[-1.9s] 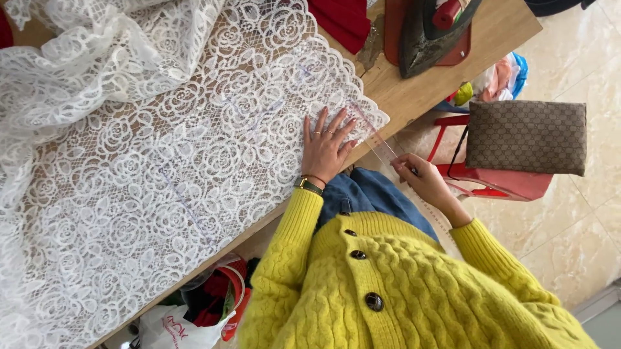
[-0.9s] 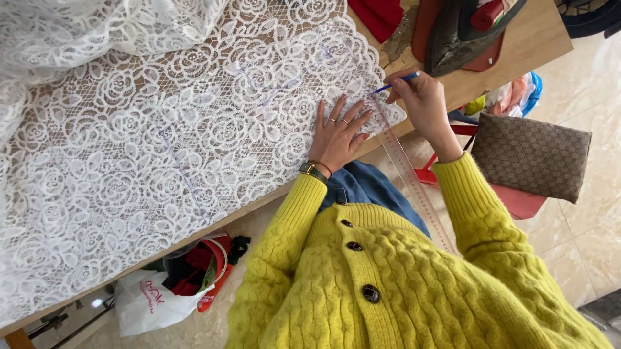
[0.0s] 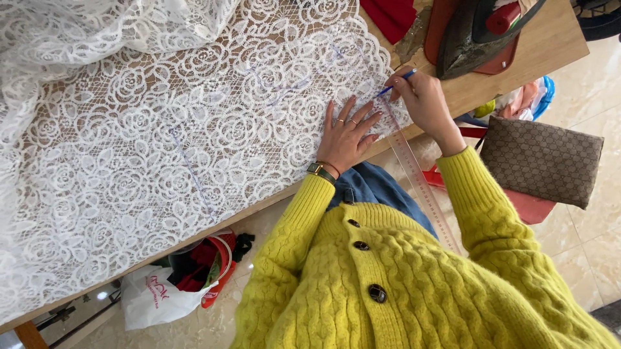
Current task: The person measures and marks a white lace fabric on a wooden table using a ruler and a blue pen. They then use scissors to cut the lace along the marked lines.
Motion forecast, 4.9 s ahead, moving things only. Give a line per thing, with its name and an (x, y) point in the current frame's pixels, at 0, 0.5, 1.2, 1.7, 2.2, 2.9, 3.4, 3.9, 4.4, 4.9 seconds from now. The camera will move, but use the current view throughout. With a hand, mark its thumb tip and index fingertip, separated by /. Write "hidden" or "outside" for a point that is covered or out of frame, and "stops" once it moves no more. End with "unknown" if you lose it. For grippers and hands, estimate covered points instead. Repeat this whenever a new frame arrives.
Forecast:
long clear ruler with red markings: (415, 174) (418, 179) (417, 191) (352, 172) (401, 189) (38, 172) (277, 188) (268, 189) (262, 189) (262, 189)
blue pen: (396, 83) (426, 75) (439, 214) (384, 203) (421, 207) (414, 202) (409, 196) (415, 181) (384, 138) (388, 138)
left hand: (375, 136)/(381, 114) (373, 137)/(380, 113) (376, 134)/(378, 112) (349, 172)/(354, 176) (377, 158)/(363, 147) outside (327, 157)/(303, 163) (326, 152)/(305, 155) stops
right hand: (396, 77)/(392, 99) (427, 69)/(420, 74) (424, 209)/(423, 205) (369, 201)/(367, 193) (410, 200)/(405, 204) (406, 190)/(392, 191) (399, 186)/(389, 188) (428, 168)/(401, 173) (372, 136)/(376, 139) (373, 135)/(378, 139)

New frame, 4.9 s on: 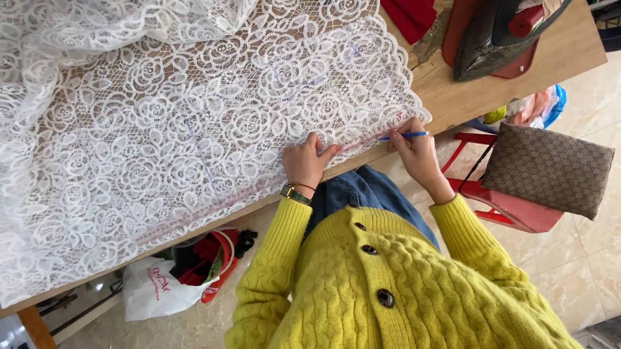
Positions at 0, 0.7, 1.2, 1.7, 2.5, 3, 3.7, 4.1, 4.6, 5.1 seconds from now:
long clear ruler with red markings: (275, 182) (275, 182) (221, 170) (235, 168) stops
blue pen: (406, 136) (422, 144) (444, 188) (588, 57) outside outside outside outside (481, 33) (497, 75)
steam iron with red handle: (503, 35) (503, 35) (503, 35) (503, 35) outside outside (600, 3) stops
red-brown iron rest mat: (489, 43) (489, 43) (489, 43) (489, 43) outside outside (527, 20) stops
grey metal French curve ruler: hidden hidden hidden outside outside outside outside outside (454, 106) (443, 101)
left hand: (341, 148)/(319, 150) (341, 148)/(319, 150) (271, 124)/(254, 130) (354, 117)/(343, 109) (503, 47)/(491, 38) (534, 55)/(513, 39) (452, 130)/(445, 116) (438, 156)/(431, 144) (455, 159)/(434, 136) (451, 143)/(424, 126)
right hand: (390, 132)/(394, 137) (405, 137)/(408, 143) (450, 177)/(428, 181) (589, 34)/(575, 26) outside outside outside outside (515, 89)/(491, 100) (494, 106)/(477, 99)

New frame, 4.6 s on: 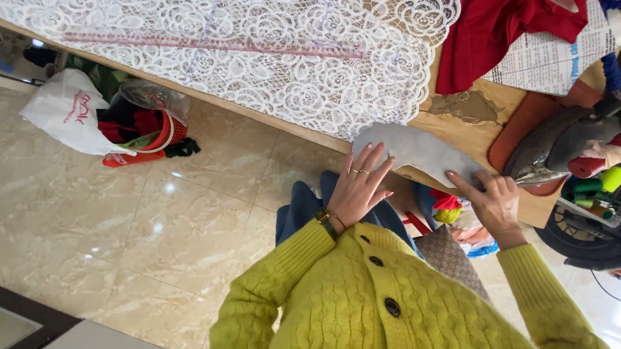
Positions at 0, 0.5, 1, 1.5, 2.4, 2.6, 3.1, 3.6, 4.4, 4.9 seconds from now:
blue pen: (487, 116) (470, 159) (457, 195) (454, 195) (373, 120) (366, 124) (406, 111) (413, 113) (398, 137) hidden
grey metal French curve ruler: (425, 153) (422, 147) (420, 146) (417, 146) (414, 160) (413, 161) (414, 148) (412, 149) (410, 144) (415, 146)
left hand: (392, 192)/(393, 158) (400, 181)/(394, 151) (394, 178)/(393, 149) (394, 182)/(393, 147) (399, 185)/(393, 148) (401, 184)/(395, 148) (400, 185)/(394, 148) (398, 186)/(395, 147) (398, 186)/(396, 147) (400, 180)/(394, 146)
right hand: (473, 180)/(452, 173) (450, 184)/(444, 168) (449, 182)/(443, 173) (442, 185)/(437, 173) (368, 119)/(369, 120) (358, 127)/(361, 126) (403, 108)/(405, 111) (405, 111)/(413, 112) (385, 137)/(382, 139) (423, 177)/(444, 139)

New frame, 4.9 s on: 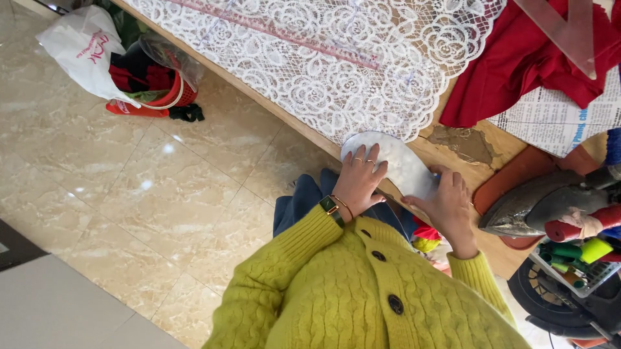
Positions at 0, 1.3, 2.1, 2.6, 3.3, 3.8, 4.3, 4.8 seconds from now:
long clear ruler with red markings: (247, 22) (247, 22) (247, 22) (212, 12) (163, 83) (141, 66) (150, 71) (149, 71)
blue pen: hidden hidden (197, 112) (321, 33) (327, 85) (256, 130) (248, 131) (244, 129)
left hand: (383, 196)/(386, 162) (358, 148)/(353, 152) (249, 130)/(248, 124) (218, 143)/(222, 136) (178, 97)/(172, 105) (165, 71)/(157, 84) (175, 73)/(169, 87) (175, 73)/(171, 83)

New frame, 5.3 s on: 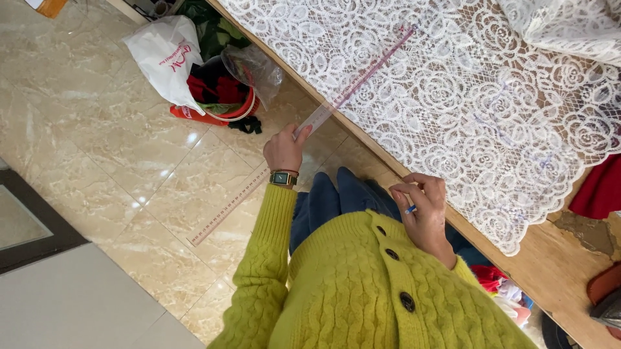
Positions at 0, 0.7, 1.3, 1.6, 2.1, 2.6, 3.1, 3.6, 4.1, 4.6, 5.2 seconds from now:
long clear ruler with red markings: (304, 131) (304, 132) (362, 205) (337, 214) (322, 225) (336, 224) (338, 226) (337, 222) (337, 223) (334, 227) (331, 224)
blue pen: (410, 208) (402, 210) (465, 185) (422, 186) (503, 174) (483, 163) (468, 147) (464, 145) (468, 134) (469, 126) (467, 127)
left hand: (312, 128)/(299, 135) (311, 129)/(300, 135) (341, 216)/(334, 219) (357, 204)/(359, 195) (360, 191)/(369, 176) (373, 185)/(379, 172) stops
right hand: (395, 189)/(393, 190) (388, 193)/(386, 191) (456, 165)/(454, 154) (408, 168)/(405, 160) (515, 160)/(492, 143) (503, 150)/(469, 143) (473, 140)/(454, 145) (468, 138)/(451, 143) (470, 130)/(456, 130) (472, 122)/(457, 121) (470, 123)/(456, 123)

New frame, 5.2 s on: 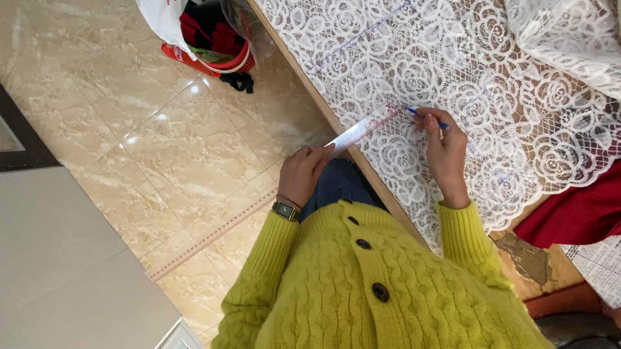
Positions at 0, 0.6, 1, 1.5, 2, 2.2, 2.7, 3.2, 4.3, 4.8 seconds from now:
long clear ruler with red markings: (274, 191) (274, 194) (275, 194) (274, 194) (269, 198) (269, 198) (271, 174) (239, 158) (229, 142) (224, 144)
blue pen: (426, 117) (427, 119) (424, 121) (427, 121) (423, 119) (422, 118) (455, 134) (415, 119) (366, 74) (371, 51)
left hand: (325, 159)/(331, 147) (324, 161)/(331, 148) (325, 162)/(331, 149) (325, 161)/(330, 150) (325, 162)/(331, 149) (325, 162)/(330, 149) (311, 145)/(317, 131) (287, 121)/(293, 108) (284, 110)/(290, 97) (284, 109)/(291, 97)
right hand: (429, 113)/(417, 111) (430, 115)/(418, 113) (427, 117)/(416, 114) (431, 117)/(418, 114) (426, 116)/(414, 113) (424, 115)/(412, 114) (462, 127)/(446, 128) (421, 114)/(408, 115) (368, 65)/(359, 69) (373, 47)/(365, 46)

